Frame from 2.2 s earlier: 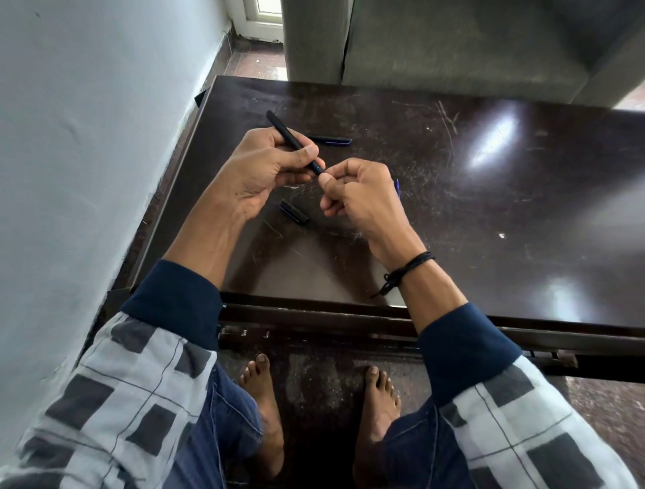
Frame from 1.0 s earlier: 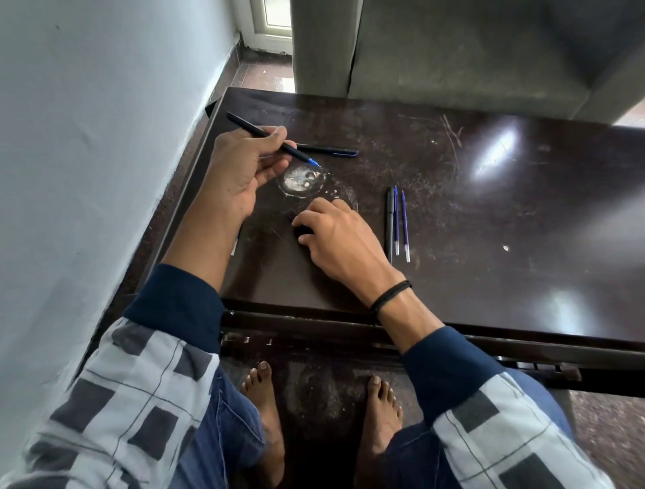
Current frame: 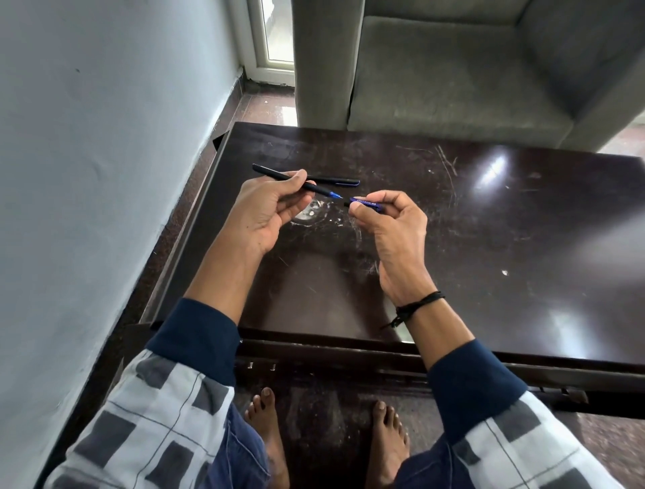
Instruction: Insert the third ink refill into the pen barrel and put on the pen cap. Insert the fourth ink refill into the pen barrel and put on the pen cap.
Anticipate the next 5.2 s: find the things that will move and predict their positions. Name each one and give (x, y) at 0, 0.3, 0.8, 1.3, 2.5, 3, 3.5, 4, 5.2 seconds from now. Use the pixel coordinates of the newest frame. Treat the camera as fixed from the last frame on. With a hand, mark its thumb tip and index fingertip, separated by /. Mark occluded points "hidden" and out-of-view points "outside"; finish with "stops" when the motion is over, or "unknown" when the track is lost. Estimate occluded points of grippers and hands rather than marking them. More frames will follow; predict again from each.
black pen with blue tip: (296, 181) (311, 190) (323, 199) (325, 202) (321, 175) (320, 181) stops
black pen cap with blue clip: (365, 205) (353, 209) (356, 217) (359, 220) (351, 179) (348, 184) stops
black pen with blue tip: (393, 254) (393, 254) (393, 254) (393, 254) (393, 254) (393, 254) (393, 254) (393, 254) (330, 252)
black pen cap with blue clip: (393, 228) (393, 228) (393, 228) (393, 228) (393, 228) (393, 228) (393, 228) (393, 228) (313, 233)
left hand: (306, 179)/(305, 179) (321, 188)/(319, 189) (335, 199)/(335, 199) (339, 202)/(338, 202) (282, 173)/(277, 165) (277, 176)/(280, 169) (291, 184)/(282, 177) (294, 168)/(289, 159) (314, 219)/(314, 218)
right hand: (352, 210)/(368, 201) (343, 214)/(353, 206) (345, 214)/(346, 213) (345, 216)/(346, 217) (365, 181)/(368, 183) (345, 199)/(363, 188) (343, 205)/(363, 190) (393, 207)/(395, 204) (316, 245)/(316, 235)

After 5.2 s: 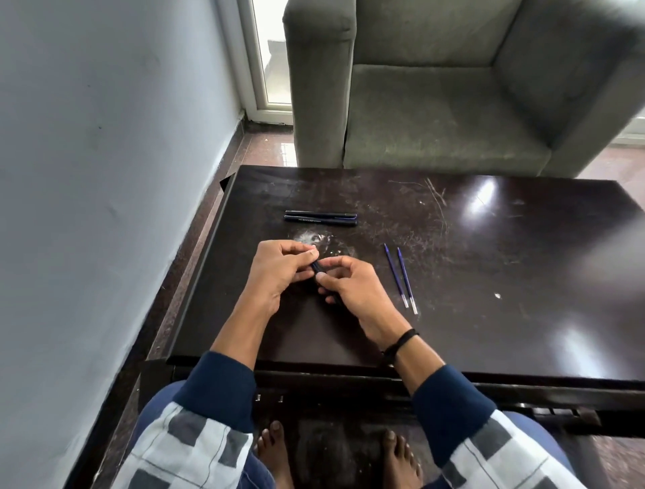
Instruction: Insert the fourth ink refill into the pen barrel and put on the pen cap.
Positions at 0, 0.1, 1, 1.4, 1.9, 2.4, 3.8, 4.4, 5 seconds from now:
black pen with blue tip: (333, 283) (333, 278) (326, 261) (344, 265) (333, 257) (331, 256) (331, 261) stops
black pen cap with blue clip: (316, 266) (315, 262) (309, 241) (302, 274) hidden hidden hidden hidden hidden
left hand: (316, 254)/(316, 252) (314, 248)/(314, 247) (306, 226)/(306, 221) (314, 254)/(305, 244) (335, 230)/(334, 246) (339, 256)/(342, 252) stops
right hand: (319, 277)/(319, 268) (322, 272)/(317, 263) (315, 249)/(315, 270) (337, 248)/(333, 252) (352, 237)/(353, 239) (346, 235)/(347, 248) (343, 237)/(341, 241) (339, 236)/(344, 241) (339, 241)/(339, 244)

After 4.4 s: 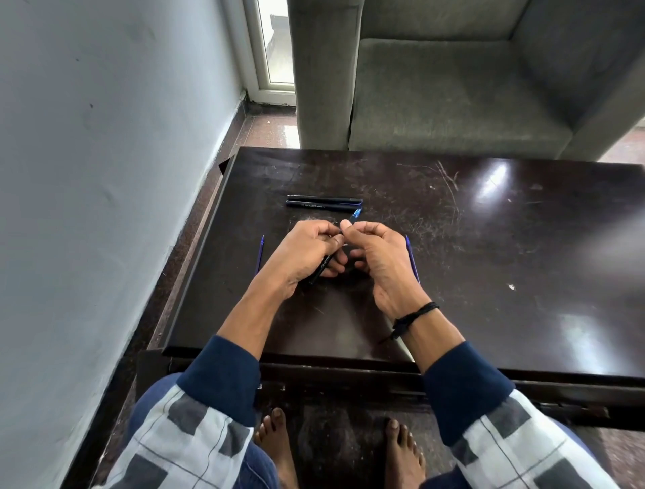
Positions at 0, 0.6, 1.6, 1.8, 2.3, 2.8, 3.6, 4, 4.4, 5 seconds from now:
right hand: (343, 223)/(348, 228) (343, 228)/(343, 231) (343, 223)/(345, 226) (343, 226)/(347, 232) (344, 226)/(343, 229) (343, 230)/(343, 231) (344, 230)/(340, 231) (345, 229)/(341, 231) (344, 230)/(342, 233) (350, 234)/(341, 230)

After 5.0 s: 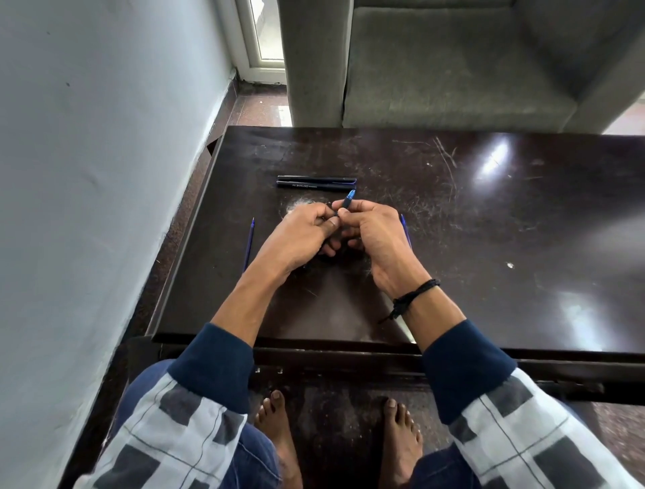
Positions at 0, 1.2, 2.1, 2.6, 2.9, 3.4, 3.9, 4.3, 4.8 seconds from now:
right hand: (342, 214)/(333, 210) (338, 202)/(335, 207) (337, 204)/(335, 207) (334, 232)/(332, 201) (335, 230)/(331, 204) (338, 221)/(331, 204) (329, 241)/(323, 200) (330, 244)/(323, 199) (332, 234)/(323, 198)

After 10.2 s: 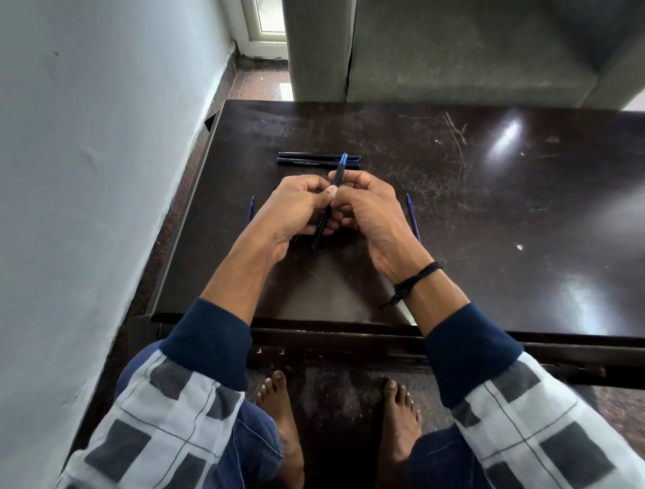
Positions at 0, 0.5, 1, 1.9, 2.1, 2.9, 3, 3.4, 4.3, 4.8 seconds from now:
right hand: (332, 203)/(327, 180) (334, 202)/(328, 179) (334, 203)/(328, 181) (337, 194)/(329, 179) (334, 182)/(328, 180) (332, 181)/(328, 181) (331, 182)/(328, 180) (331, 182)/(329, 180) (341, 180)/(331, 182) (346, 180)/(336, 180)

